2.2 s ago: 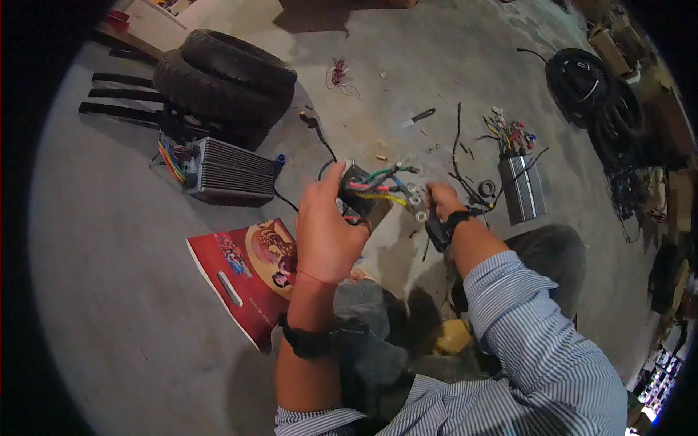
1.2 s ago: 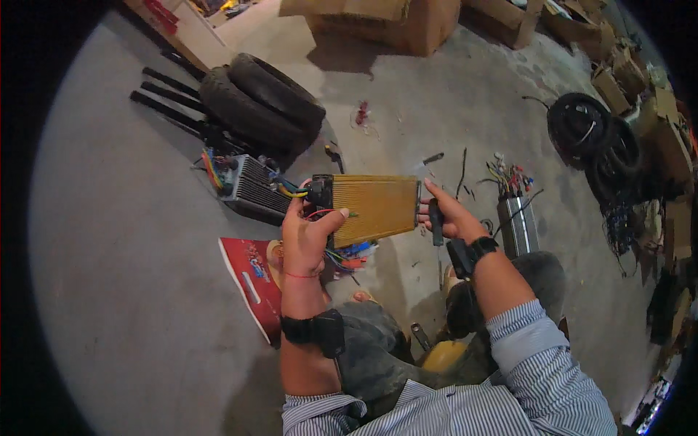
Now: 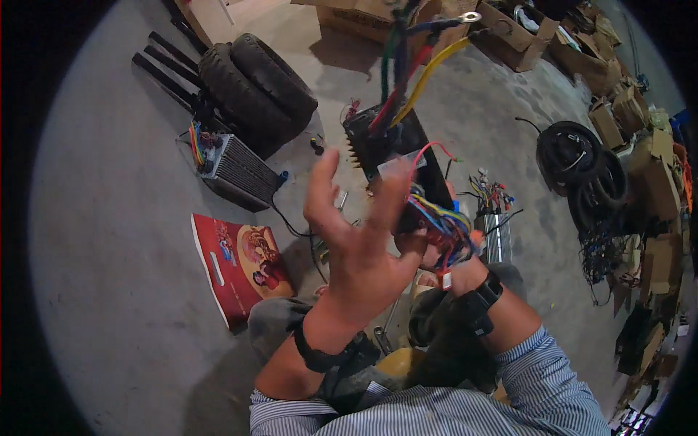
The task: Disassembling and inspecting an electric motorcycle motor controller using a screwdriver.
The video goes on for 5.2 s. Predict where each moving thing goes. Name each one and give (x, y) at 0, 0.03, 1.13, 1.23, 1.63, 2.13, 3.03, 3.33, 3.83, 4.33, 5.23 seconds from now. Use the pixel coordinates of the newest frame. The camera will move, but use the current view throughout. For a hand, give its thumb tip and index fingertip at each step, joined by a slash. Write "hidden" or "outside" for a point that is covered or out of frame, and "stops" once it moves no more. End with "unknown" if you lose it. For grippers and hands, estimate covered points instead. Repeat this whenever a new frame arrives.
gold finned motor controller with wires: (401, 166) (395, 167) (371, 185) (365, 190) (356, 205) (347, 217) (337, 220) (311, 215) (337, 225) (349, 232) (355, 233)
black and red screwdriver: hidden hidden (397, 269) (393, 274) (382, 288) (378, 298) (374, 299) (421, 244) (438, 223) (428, 238) (409, 252)
left hand: (405, 231)/(408, 173) (403, 232)/(429, 186) (282, 169)/(298, 127) (293, 170)/(322, 130) (293, 178)/(322, 148) (277, 187)/(303, 160) (263, 188)/(288, 162) (242, 195)/(257, 164) (280, 193)/(297, 171) (302, 197)/(321, 178) (308, 194)/(326, 180)
right hand: (440, 172)/(397, 171) (439, 173)/(397, 171) (418, 191)/(375, 205) (415, 197)/(371, 212) (395, 213)/(355, 234) (377, 218)/(333, 263) (371, 221)/(336, 281) (438, 165)/(405, 211) (468, 167)/(454, 158) (526, 213)/(509, 192) (500, 247)/(491, 217)

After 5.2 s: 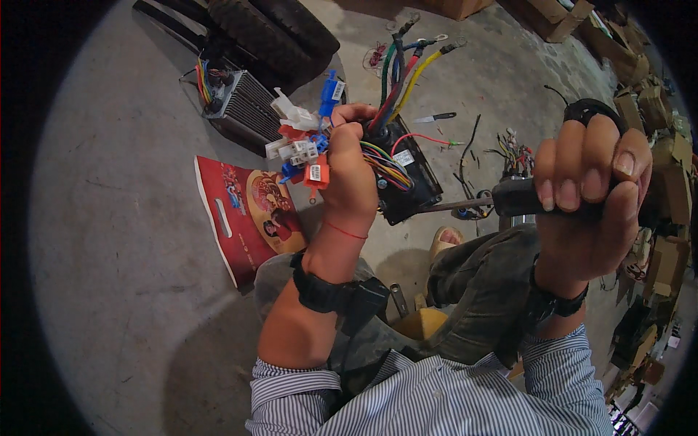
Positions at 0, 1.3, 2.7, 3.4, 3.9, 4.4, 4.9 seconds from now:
gold finned motor controller with wires: (401, 174) (406, 186) (390, 202) (385, 176) (372, 199) (379, 191) (391, 178)
black and red screwdriver: (521, 197) (565, 227) (457, 178) (470, 157) (450, 200) (459, 170) (450, 202)
left hand: (347, 124)/(369, 110) (380, 145)/(392, 140) (355, 129)/(368, 129) (347, 127)/(361, 129) (345, 126)/(359, 128) (348, 124)/(361, 126) (357, 130)/(372, 134)
right hand: (636, 208)/(622, 171) (506, 362)/(515, 247) (484, 317)/(452, 139) (466, 293)/(459, 85) (465, 292)/(425, 157) (497, 229)/(436, 114) (445, 309)/(421, 177)

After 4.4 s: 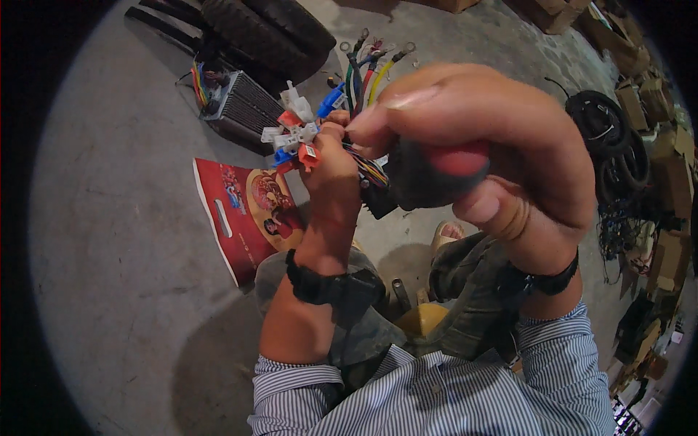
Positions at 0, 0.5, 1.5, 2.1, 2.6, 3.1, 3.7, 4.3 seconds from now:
gold finned motor controller with wires: (376, 187) (387, 175) (384, 179) (383, 164) (379, 163) (374, 166) stops
black and red screwdriver: (436, 172) (431, 203) (424, 158) (439, 129) (436, 139) (419, 136) (428, 134) (444, 162)
left hand: (343, 122)/(357, 124) (353, 128)/(367, 132) (342, 124)/(357, 126) (333, 121)/(346, 112) (333, 121)/(342, 113) (327, 122)/(337, 112) (333, 121)/(340, 114) (341, 133)/(351, 129)
right hand: (478, 231)/(411, 116) (429, 310)/(399, 180) (434, 276)/(403, 134) (423, 210)/(418, 64) (414, 219)/(398, 86) (412, 224)/(391, 95) (418, 215)/(403, 82) (407, 215)/(429, 107)

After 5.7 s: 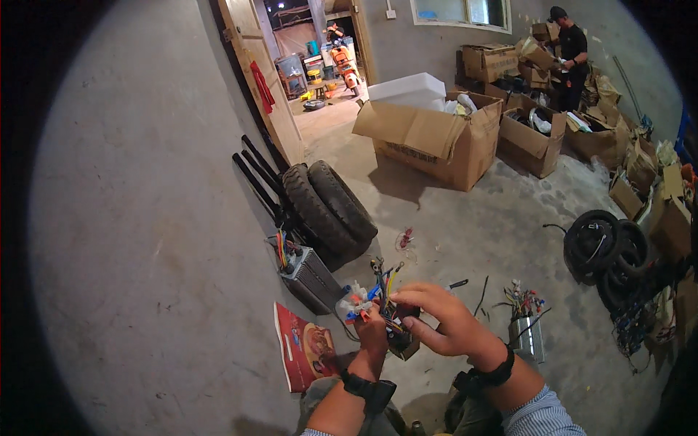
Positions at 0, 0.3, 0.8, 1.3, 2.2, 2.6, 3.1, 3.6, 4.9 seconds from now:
gold finned motor controller with wires: (400, 336) (400, 338) (397, 332) (399, 330) (388, 325) (386, 325) (390, 329) (380, 327) (385, 319)
black and red screwdriver: (407, 312) (405, 319) (410, 313) (412, 309) hidden hidden (455, 294) (435, 381) hidden
left hand: (376, 303)/(381, 300) (375, 307)/(381, 303) (369, 299)/(375, 298) (374, 301)/(381, 298) (358, 294)/(364, 289) (358, 294)/(364, 288) (355, 294)/(363, 289) (344, 299)/(352, 291) (335, 298)/(343, 289)
right hand: (399, 335)/(394, 304) (400, 347)/(392, 315) (406, 327)/(400, 296) (404, 329)/(401, 296) (402, 344)/(400, 333) (403, 341)/(402, 335) (435, 268)/(437, 270) (446, 347)/(444, 350) (394, 348)/(408, 305)

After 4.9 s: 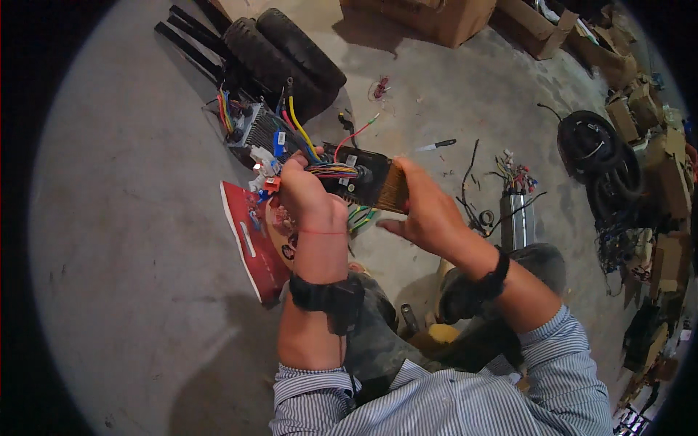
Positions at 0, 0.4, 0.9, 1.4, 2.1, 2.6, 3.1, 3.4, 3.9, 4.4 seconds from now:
gold finned motor controller with wires: (369, 180) (417, 192) (416, 213) (414, 209) (421, 210) (414, 214) (415, 226) (409, 234) (414, 200) (438, 209)
black and red screwdriver: hidden (461, 189) (469, 203) (467, 203) (463, 209) (458, 208) (467, 210) (462, 217) (467, 203) (468, 205)
left hand: (296, 157)/(307, 144) (378, 147)/(371, 134) (362, 130)/(383, 142) (351, 130)/(374, 145) (328, 137)/(353, 135) (332, 136)/(355, 142) (341, 131)/(362, 142) (341, 136)/(362, 147) (399, 164)/(385, 140) (458, 206)/(432, 146)
right hand: (383, 221)/(401, 160) (434, 218)/(435, 166) (446, 227)/(430, 181) (444, 235)/(435, 182) (439, 238)/(446, 197) (434, 239)/(434, 193) (447, 220)/(424, 194) (440, 212)/(414, 201) (448, 191)/(426, 168) (465, 179)/(431, 177)

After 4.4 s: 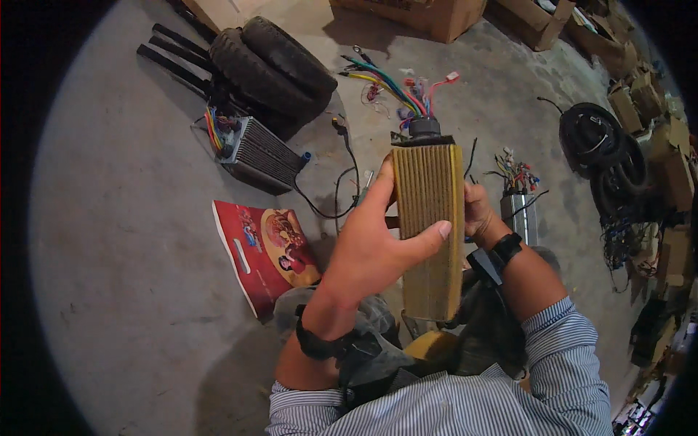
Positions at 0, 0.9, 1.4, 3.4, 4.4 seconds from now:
gold finned motor controller with wires: (428, 223) (400, 212) (368, 196) (369, 198) (398, 210)
black and red screwdriver: (459, 219) (461, 224) (518, 155) (483, 172) (521, 171)
left hand: (443, 227)/(415, 161) (396, 200)/(379, 167) (354, 176)/(347, 163) (381, 192)/(352, 161) (408, 206)/(378, 170)
right hand: (459, 187)/(423, 186) (431, 179)/(416, 177) (561, 124)/(554, 111) (496, 174)/(508, 132) (487, 194)/(545, 131)

